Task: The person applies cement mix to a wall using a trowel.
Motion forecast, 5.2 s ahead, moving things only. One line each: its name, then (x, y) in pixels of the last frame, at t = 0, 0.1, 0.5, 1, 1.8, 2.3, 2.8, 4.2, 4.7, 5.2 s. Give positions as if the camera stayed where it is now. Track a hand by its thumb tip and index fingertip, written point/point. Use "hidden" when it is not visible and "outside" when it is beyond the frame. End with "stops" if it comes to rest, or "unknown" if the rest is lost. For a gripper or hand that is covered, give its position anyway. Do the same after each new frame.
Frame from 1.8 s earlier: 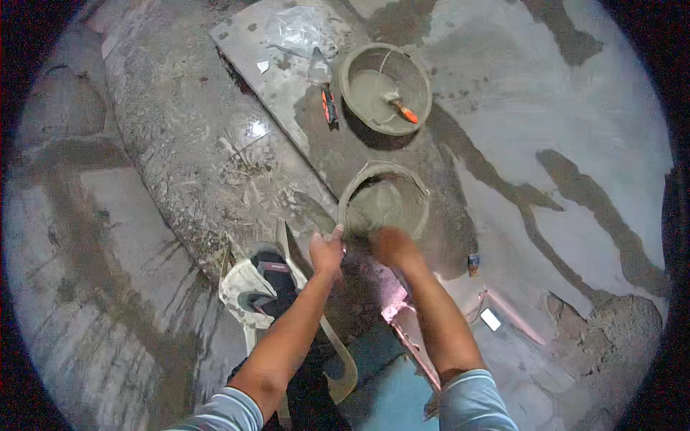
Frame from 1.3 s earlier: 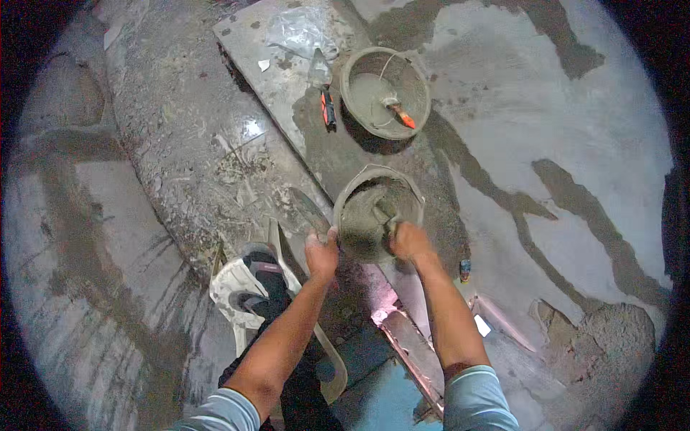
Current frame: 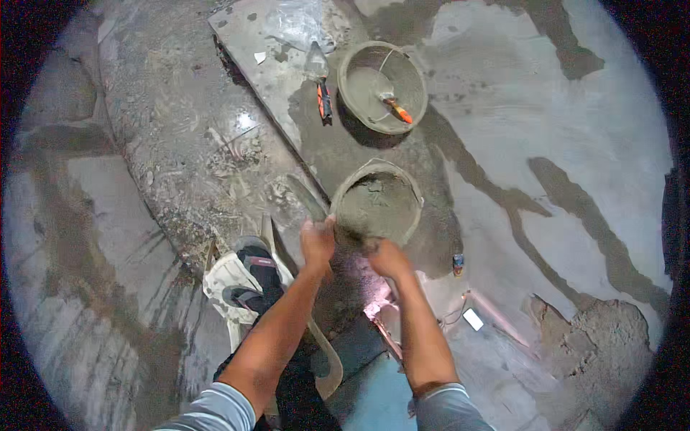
pointed trowel with yellowish wooden handle: (358, 237) (383, 231) (359, 226) (365, 232) (264, 282) hidden hidden hidden hidden hidden
oval-bladed trowel with brown wooden handle: (309, 206) (316, 202) (316, 203) (312, 195) (240, 205) hidden hidden hidden hidden hidden
left hand: (339, 215)/(324, 217) (342, 214)/(326, 217) (337, 218)/(318, 212) (325, 210)/(315, 217) (269, 264)/(261, 246) unknown
right hand: (373, 247)/(377, 247) (389, 239)/(396, 243) (366, 222)/(371, 222) (366, 238)/(359, 237) (260, 354)/(294, 322) unknown

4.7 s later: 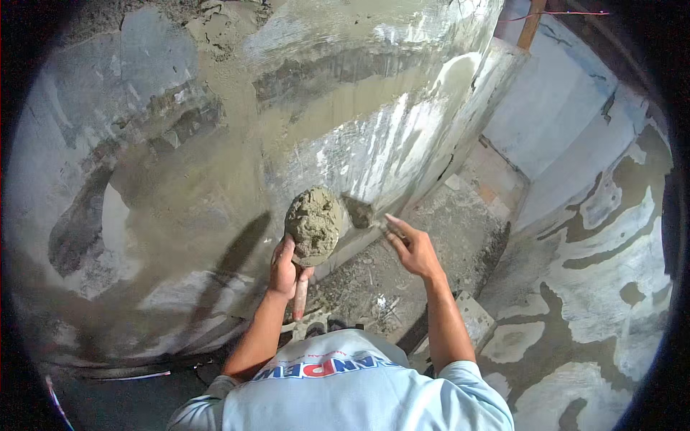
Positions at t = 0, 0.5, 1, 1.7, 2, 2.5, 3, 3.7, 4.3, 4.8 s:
pointed trowel with yellowish wooden handle: (369, 218) (369, 205) (370, 206) (347, 231) (346, 231) (455, 48) (439, 11) (370, 208) (356, 210) (500, 34)
oval-bladed trowel with brown wooden handle: (313, 235) (314, 233) (317, 232) (314, 231) (316, 226) (298, 230) (284, 251) (322, 246) (315, 230) (293, 248)
left hand: (288, 236)/(309, 240) (289, 235)/(308, 239) (293, 235)/(312, 239) (303, 235)/(316, 236) (300, 229)/(313, 227) (277, 237)/(295, 234) (264, 256)/(280, 249) (295, 242)/(314, 241) (295, 233)/(310, 231) (270, 249)/(287, 246)
right hand: (390, 238)/(385, 218) (389, 224)/(383, 212) (392, 220)/(383, 210) (361, 250)/(355, 238) (365, 252)/(352, 246) (456, 88)/(446, 81) (440, 41)/(448, 37) (392, 220)/(382, 217) (380, 237)/(366, 229) (480, 61)/(485, 58)

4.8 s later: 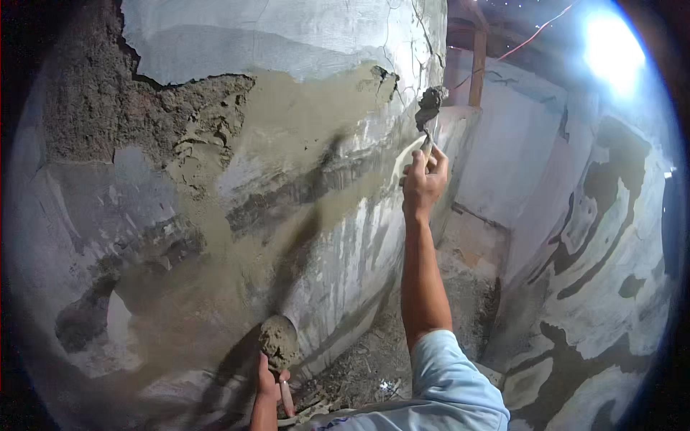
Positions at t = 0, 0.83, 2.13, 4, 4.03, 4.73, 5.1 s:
pointed trowel with yellowish wooden handle: (429, 121) (390, 98) (395, 124) (369, 101) (363, 104) (395, 120) (402, 116)
oval-bladed trowel with brown wooden handle: (279, 350) (264, 364) (275, 361) (262, 357) (262, 358) (263, 363) (261, 366)
left hand: (258, 352)/(273, 349) (247, 369)/(266, 371) (251, 359)/(270, 358) (242, 362)/(257, 357) (241, 361)/(256, 357) (241, 366)/(257, 363) (239, 371)/(259, 367)
right hand: (414, 155)/(420, 149) (400, 119)/(405, 109) (402, 143)/(400, 134) (381, 126)/(381, 117) (374, 129)/(376, 118) (404, 135)/(408, 126) (408, 128)/(413, 121)

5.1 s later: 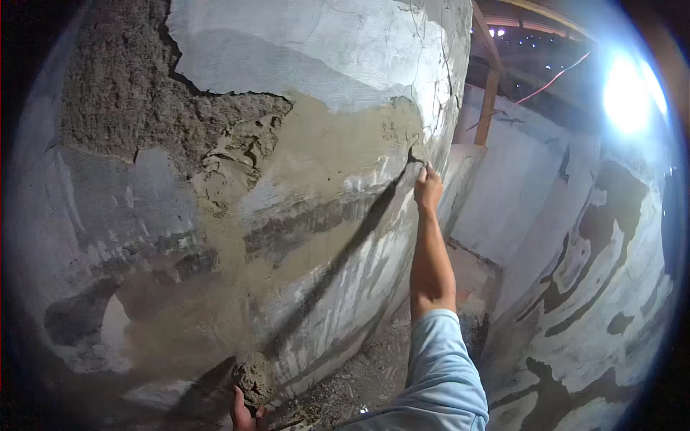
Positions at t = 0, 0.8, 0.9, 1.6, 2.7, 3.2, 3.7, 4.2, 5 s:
pointed trowel with yellowish wooden handle: (418, 154) (418, 131) (417, 143) (410, 137) (400, 143) (389, 131) (401, 126) (425, 142) (415, 135)
oval-bladed trowel with brown wooden handle: (253, 384) (250, 389) (248, 391) (248, 386) (243, 390) (247, 383) (238, 383) (244, 384) (238, 392)
left hand: (231, 387)/(251, 384) (226, 394)/(247, 391) (221, 395)/(242, 391) (225, 392)/(244, 391) (221, 393)/(243, 392) (223, 383)/(243, 391) (219, 386)/(237, 405) (225, 387)/(244, 396) (220, 398)/(236, 402)
right hand: (423, 167)/(428, 160) (423, 147)/(430, 138) (418, 153)/(421, 147) (420, 159)/(425, 149) (408, 168)/(410, 163) (401, 161)/(406, 146) (405, 148)/(408, 138) (432, 155)/(438, 148) (421, 153)/(428, 143)

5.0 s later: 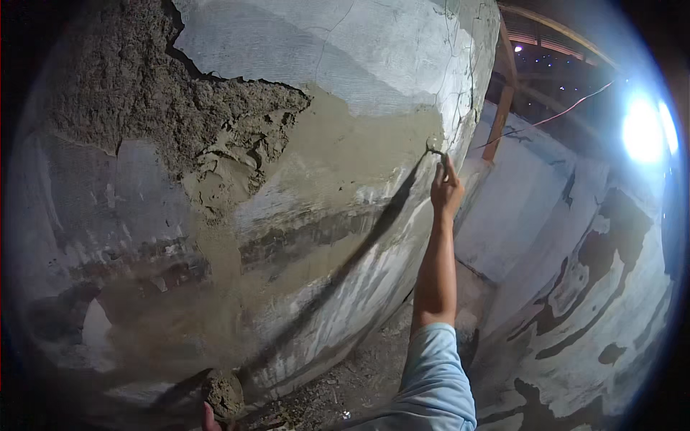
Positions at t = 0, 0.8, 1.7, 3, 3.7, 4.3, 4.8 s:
pointed trowel with yellowish wooden handle: (436, 145) (377, 169) (329, 212) (234, 423) (220, 415) (234, 412) (241, 380)
oval-bladed trowel with brown wooden handle: (224, 398) (232, 397) (228, 396) (194, 413) (189, 404) (203, 405) (215, 406)
left hand: (205, 402)/(222, 408) (216, 400)/(234, 423) (203, 397)/(223, 396) (190, 421)/(204, 417) (184, 421)/(197, 412) (201, 420)/(217, 414) (199, 417)/(214, 410)
right hand: (440, 166)/(448, 156) (389, 200)/(395, 182) (342, 249)/(346, 230) outside (238, 428)/outside (253, 422)/(246, 426) (275, 410)/(255, 395)

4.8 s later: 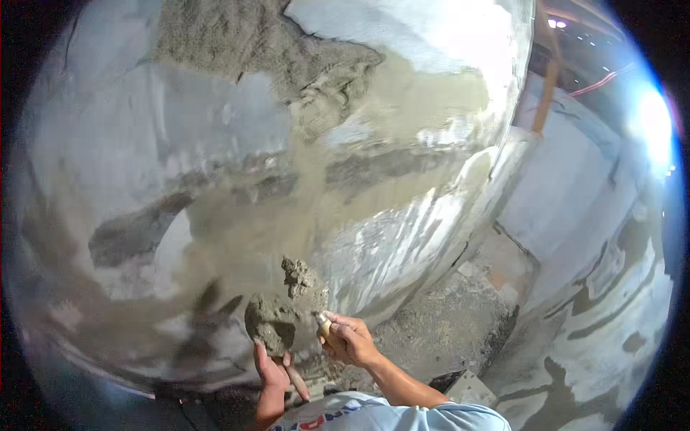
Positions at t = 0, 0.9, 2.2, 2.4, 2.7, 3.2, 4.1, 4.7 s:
pointed trowel with yellowish wooden handle: (308, 295) (333, 162) (313, 321) (312, 327) (302, 345) (297, 338) (356, 111) (365, 113)
oval-bladed trowel with brown wooden handle: (273, 330) (266, 334) (277, 345) (279, 348) (274, 349) (272, 346) stops
left hand: (255, 340)/(270, 335) (250, 343)/(265, 337) (263, 349)/(262, 350) (263, 350)/(261, 352) (263, 344)/(269, 347) (250, 343)/(271, 344) (241, 340)/(265, 337) (246, 339)/(270, 336)
right hand: (335, 326)/(319, 313) (350, 204)/(358, 174) (333, 327)/(329, 331) (327, 331)/(321, 331) (317, 349)/(311, 350) (314, 342)/(307, 344) (370, 154)/(382, 129) (389, 157)/(395, 134)

